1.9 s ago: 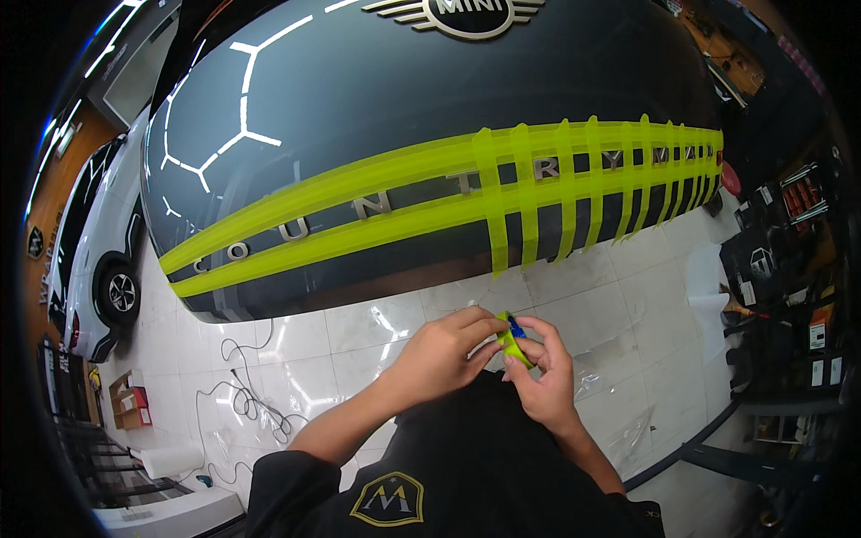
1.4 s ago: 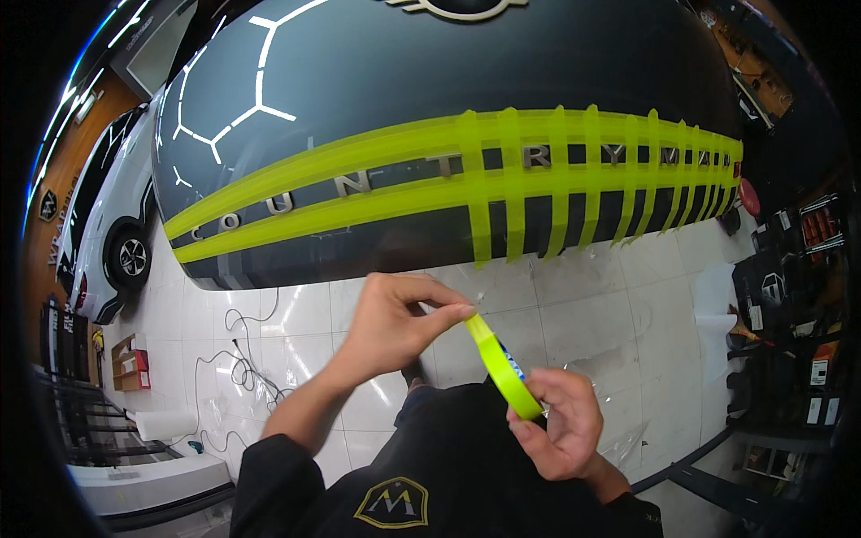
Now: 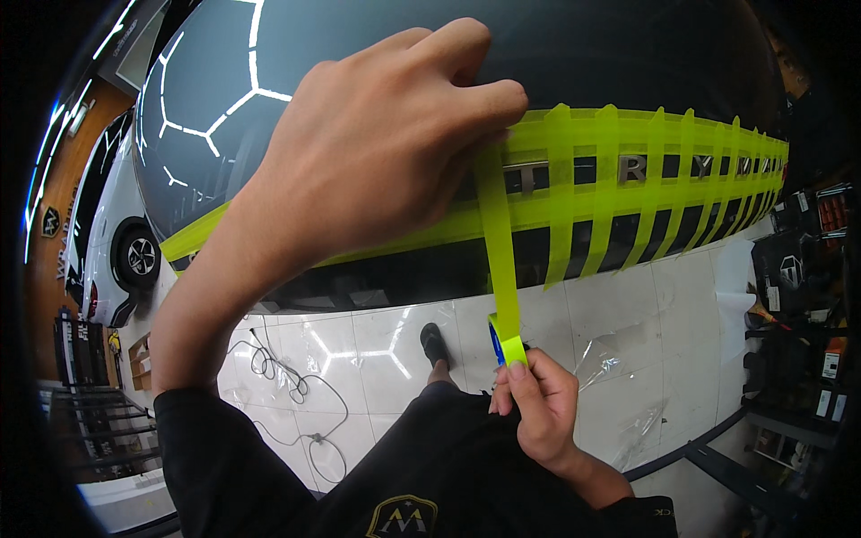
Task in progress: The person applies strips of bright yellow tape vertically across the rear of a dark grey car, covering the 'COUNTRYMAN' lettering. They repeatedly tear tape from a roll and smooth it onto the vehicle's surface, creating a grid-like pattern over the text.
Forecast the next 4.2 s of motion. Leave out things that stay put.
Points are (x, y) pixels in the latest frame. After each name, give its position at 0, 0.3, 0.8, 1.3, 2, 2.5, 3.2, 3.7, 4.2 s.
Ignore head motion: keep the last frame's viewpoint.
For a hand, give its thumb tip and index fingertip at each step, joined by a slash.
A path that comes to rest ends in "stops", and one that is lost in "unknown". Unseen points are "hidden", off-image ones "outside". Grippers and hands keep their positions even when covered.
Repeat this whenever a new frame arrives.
roll of yellow tape: (507, 344) (507, 342) (505, 339) (503, 336) (497, 322) (503, 329) (503, 330) (511, 313) (498, 316)
left hand: (476, 130)/(491, 130) (472, 126)/(493, 125) (471, 128)/(499, 125) (471, 110)/(487, 77) (470, 278)/(496, 173) (473, 320)/(509, 224) (482, 346)/(519, 248) (468, 340)/(530, 256) (438, 342)/(524, 277)
right hand: (516, 368)/(500, 384) (515, 365)/(500, 381) (513, 362)/(500, 379) (509, 354)/(496, 374) (504, 324)/(493, 348) (504, 322)/(482, 313) (518, 334)/(496, 313) (521, 297)/(505, 302) (525, 300)/(511, 305)

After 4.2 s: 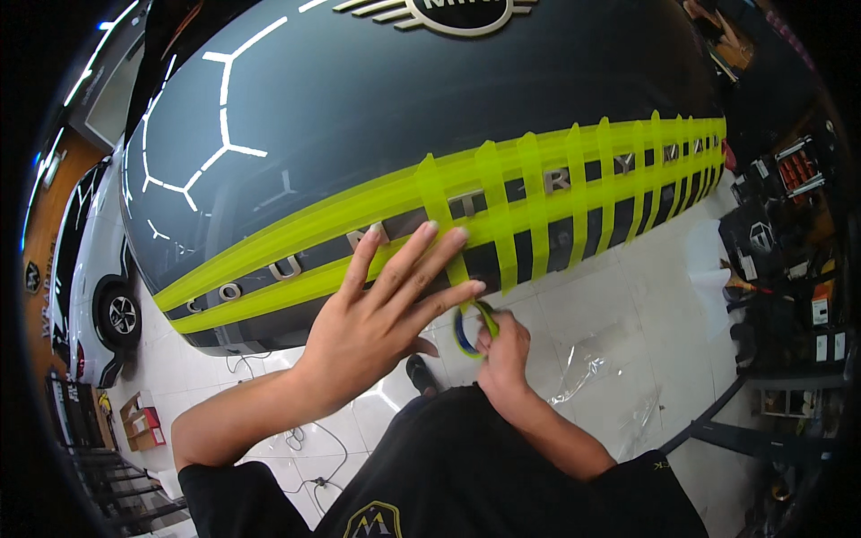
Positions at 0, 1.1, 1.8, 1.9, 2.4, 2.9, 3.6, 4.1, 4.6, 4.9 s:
roll of yellow tape: (474, 330) (525, 346) (408, 390) (389, 401) (428, 347) (465, 335) (459, 331) stops
left hand: (421, 356)/(485, 286) (525, 373)/(525, 352) (367, 358)/(361, 355) (344, 344)/(336, 344) (323, 178)/(330, 165) (393, 170)/(389, 168) (379, 181)/(375, 179) (389, 177)/(388, 173) (389, 185)/(382, 180) (389, 183)/(382, 180)
right hand: (496, 312)/(484, 318) (521, 380)/(514, 352) (422, 405)/(416, 400) (407, 434)/(400, 412) (454, 350)/(440, 374) (473, 334)/(464, 360) (465, 341)/(460, 362) (465, 338)/(461, 360) (463, 337)/(458, 362) (462, 332)/(457, 357)

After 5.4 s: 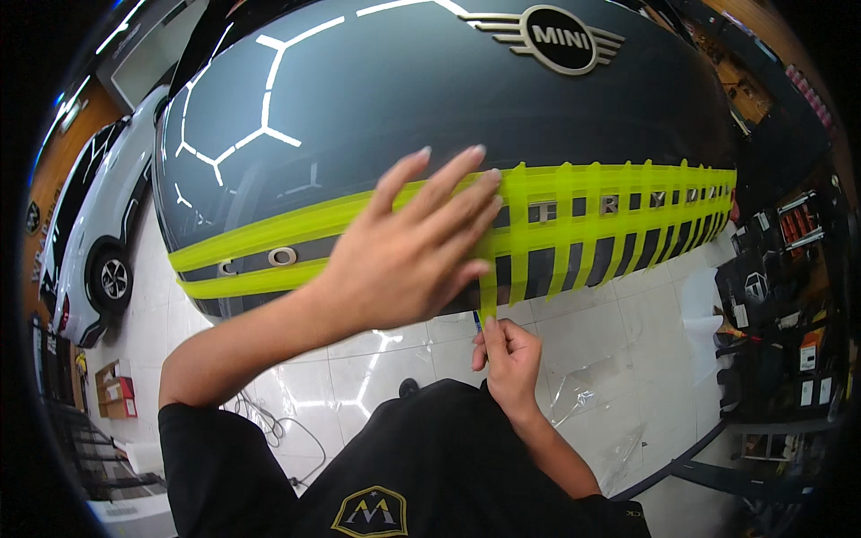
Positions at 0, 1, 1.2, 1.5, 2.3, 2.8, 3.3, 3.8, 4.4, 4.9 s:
roll of yellow tape: (483, 323) (485, 329) (491, 323) (486, 381) (506, 405) (499, 377) (475, 384) (438, 356) (458, 358) (457, 361)
left hand: (474, 264)/(500, 209) (459, 331)/(511, 296) (460, 319)/(510, 288) (453, 359)/(503, 333) (494, 411)/(502, 401) (465, 409)/(465, 375) (426, 371)/(429, 367) (349, 264)/(346, 274) (410, 174)/(396, 171) (423, 173)/(407, 169)
right hand: (490, 319)/(477, 344) (505, 312)/(489, 314) (511, 304)/(499, 309) (500, 369)/(487, 369) (492, 430)/(494, 403) (491, 394)/(483, 379) (465, 411)/(474, 401) (451, 382)/(450, 385) (455, 367)/(453, 387) (452, 363)/(453, 378)

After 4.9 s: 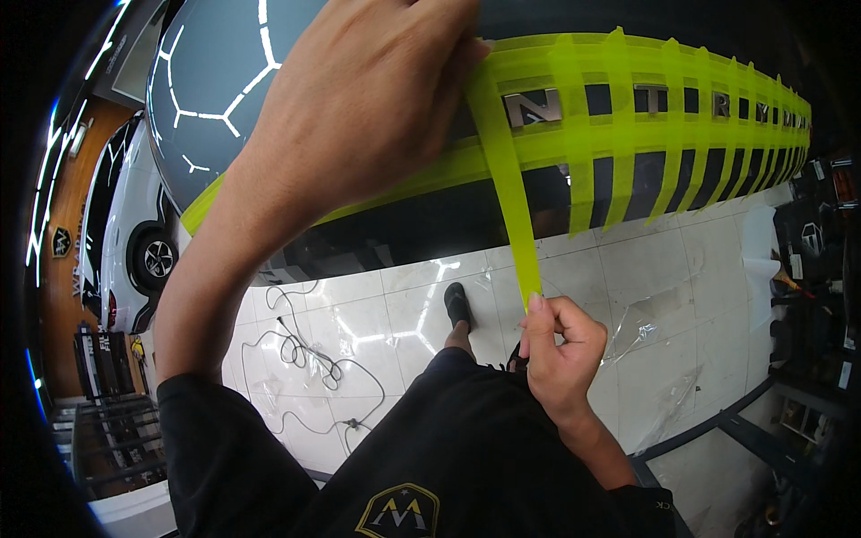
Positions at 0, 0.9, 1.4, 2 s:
roll of yellow tape: (533, 301) (531, 296) (528, 294) (519, 265)
left hand: (478, 40)/(451, 34) (468, 44)/(445, 35) (454, 37)/(440, 5) (484, 205)/(503, 118)
right hand: (527, 304)/(527, 322) (526, 300)/(523, 317) (524, 297)/(522, 315) (525, 274)/(517, 299)

